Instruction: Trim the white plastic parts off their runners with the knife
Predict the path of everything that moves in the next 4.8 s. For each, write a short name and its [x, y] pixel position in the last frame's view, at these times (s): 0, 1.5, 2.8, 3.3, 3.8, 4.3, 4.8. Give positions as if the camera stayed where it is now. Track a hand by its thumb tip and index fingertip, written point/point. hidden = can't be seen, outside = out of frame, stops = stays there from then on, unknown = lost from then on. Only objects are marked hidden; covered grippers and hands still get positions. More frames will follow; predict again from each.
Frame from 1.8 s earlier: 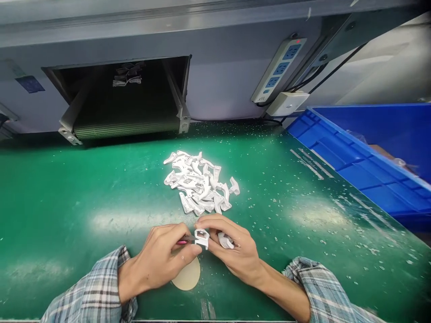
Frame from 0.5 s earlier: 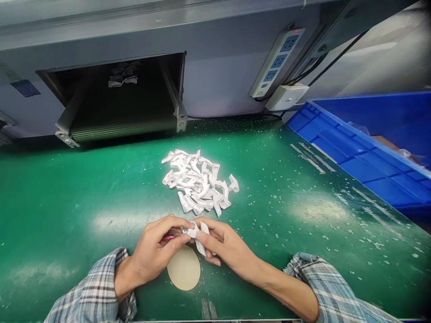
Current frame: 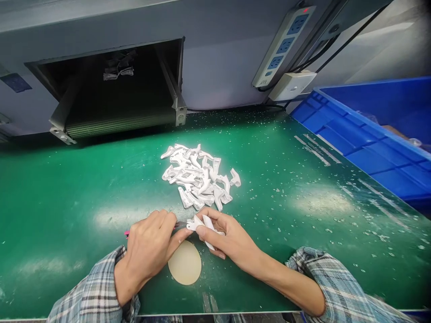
pink-handled knife: [162, 229] [182, 231] [166, 226] [166, 222] [164, 227] [166, 237] [156, 219]
white plastic part: [199, 230] [201, 221] [192, 232] [194, 224] [193, 226] [194, 232] [230, 232]
white plastic part: [211, 225] hidden [203, 224] [202, 224] [202, 227] [203, 223] [223, 205]
left hand: [187, 227]/[170, 233] [189, 232]/[191, 231] [183, 222]/[185, 221] [173, 220]/[175, 229] [198, 240]/[178, 226] [196, 248]/[178, 249] [172, 214]/[186, 204]
right hand: [194, 225]/[199, 227] [203, 210]/[190, 213] [197, 222]/[191, 229] [198, 220]/[186, 219] [197, 219]/[192, 226] [198, 228]/[189, 226] [219, 200]/[214, 202]

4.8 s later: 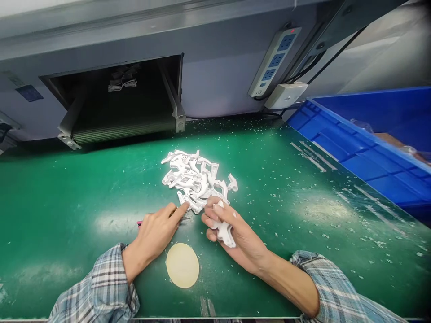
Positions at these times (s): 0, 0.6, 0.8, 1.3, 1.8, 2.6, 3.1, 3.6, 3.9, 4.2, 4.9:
pink-handled knife: [156, 222] [177, 243] [171, 232] [181, 241] [179, 243] [162, 229] [159, 232] [174, 223] [182, 232] [182, 232] [172, 236]
white plastic part: [226, 234] [214, 232] [218, 238] [219, 242] [218, 241] [226, 255] [225, 257] [229, 255] [229, 254] [227, 253] [226, 259]
white plastic part: [183, 200] [194, 225] [198, 229] [198, 236] [196, 234] [197, 230] [197, 231] [198, 224] [199, 222] [199, 222] [193, 221]
left hand: [172, 218]/[185, 208] [188, 233]/[190, 232] [191, 236]/[183, 231] [196, 243]/[183, 248] [193, 242]/[182, 253] [188, 232]/[175, 231] [189, 231]/[172, 236] [179, 225]/[185, 228] [186, 233]/[190, 229] [187, 233]/[190, 229] [183, 229]/[177, 223]
right hand: [215, 203]/[211, 205] [191, 231]/[189, 218] [197, 231]/[188, 221] [201, 234]/[187, 224] [199, 233]/[186, 224] [193, 226]/[194, 226] [192, 228]/[196, 228] [198, 213]/[195, 222] [201, 212]/[198, 221] [200, 213]/[198, 223] [196, 222]/[190, 218]

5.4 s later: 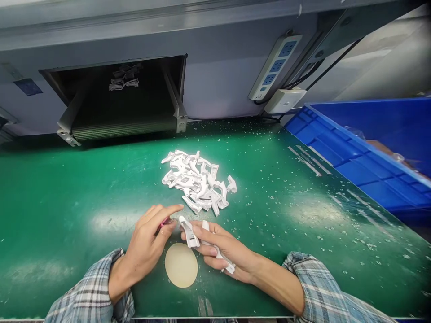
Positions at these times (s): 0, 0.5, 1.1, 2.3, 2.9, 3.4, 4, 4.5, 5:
pink-handled knife: [164, 223] [167, 227] [164, 235] [170, 212] [176, 231] [181, 236] [181, 238] [182, 238] [177, 238]
white plastic part: [227, 264] [227, 261] [228, 263] [235, 231] [212, 236] [212, 240] stops
white plastic part: [189, 232] [193, 225] [192, 230] [228, 216] [221, 233] [223, 242] stops
white plastic part: [191, 204] [191, 204] [191, 204] [186, 203] [204, 226] [203, 232] stops
left hand: [174, 221]/[182, 211] [187, 238]/[178, 228] [193, 245]/[178, 235] [180, 209]/[182, 208] [193, 234]/[191, 219] [196, 237]/[181, 242] [197, 239]/[179, 244] [197, 241]/[178, 244] [193, 235]/[184, 239]
right hand: [191, 226]/[185, 232] [195, 221]/[190, 224] [195, 226]/[193, 231] [221, 197]/[218, 208] [195, 230]/[191, 226] [205, 233]/[189, 224] [208, 231]/[192, 223] [207, 232]/[192, 224] [200, 235]/[191, 225]

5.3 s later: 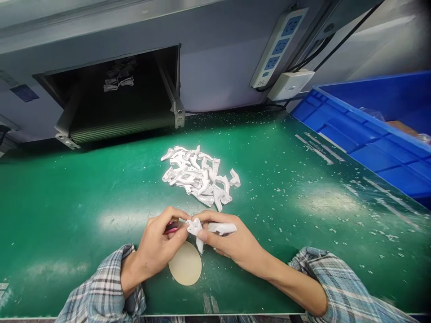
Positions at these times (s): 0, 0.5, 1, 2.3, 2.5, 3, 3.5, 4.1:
pink-handled knife: [171, 230] [164, 226] [157, 229] [183, 225] [170, 224] [164, 221] [164, 219] [164, 224]
white plastic part: [222, 228] [225, 222] [223, 224] [224, 215] [222, 216] [223, 221] stops
white plastic part: [196, 231] [200, 229] [199, 230] [202, 219] [201, 219] [193, 215] [196, 222] [196, 222]
left hand: [186, 224]/[187, 219] [190, 227]/[172, 230] [191, 228]/[172, 233] [189, 226]/[192, 221] [182, 221]/[182, 213] [183, 215]/[181, 215] [174, 213]/[180, 211] [199, 240]/[181, 225]
right hand: [195, 229]/[189, 225] [195, 224]/[193, 225] [194, 225]/[193, 226] [204, 208]/[204, 219] [203, 209]/[202, 220] [200, 218]/[188, 214] [199, 218]/[189, 223] [199, 216]/[191, 222]

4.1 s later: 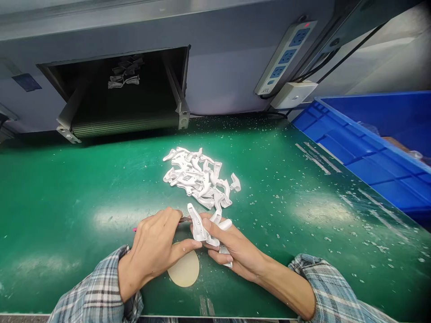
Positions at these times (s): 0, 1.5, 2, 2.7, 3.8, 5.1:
pink-handled knife: [165, 223] hidden [165, 195] [181, 230] [184, 239] [162, 225]
white plastic part: hidden hidden hidden [210, 207] [200, 233] [197, 226]

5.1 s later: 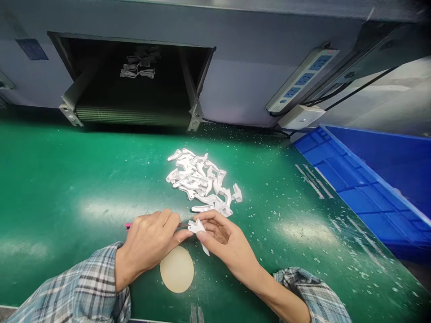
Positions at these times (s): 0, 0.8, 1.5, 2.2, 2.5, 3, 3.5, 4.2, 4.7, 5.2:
pink-handled knife: [162, 225] [177, 228] [186, 231] [168, 213] [167, 221] [172, 220] [166, 224] [163, 222] [147, 181] [158, 190]
white plastic part: [199, 231] [200, 226] [204, 222] [201, 223] [192, 227] [197, 224] [196, 226] [202, 220] [224, 240] [220, 230]
white plastic part: hidden hidden hidden hidden hidden [175, 176] [175, 176] [175, 176] [176, 175] [178, 190]
left hand: [190, 229]/[172, 230] [187, 231]/[182, 231] [188, 231]/[194, 226] [174, 214]/[174, 211] [184, 222]/[183, 219] [175, 217]/[173, 228] [196, 243]/[180, 224] [179, 221]/[173, 228] [164, 181]/[168, 180] [171, 190]/[168, 191]
right hand: [196, 230]/[196, 222] [203, 219]/[192, 214] [207, 216]/[195, 207] [203, 221]/[193, 216] [202, 229]/[190, 218] [202, 224]/[189, 214] [203, 224]/[191, 214] [208, 221]/[194, 209] [203, 225]/[193, 230] [198, 223]/[192, 207]

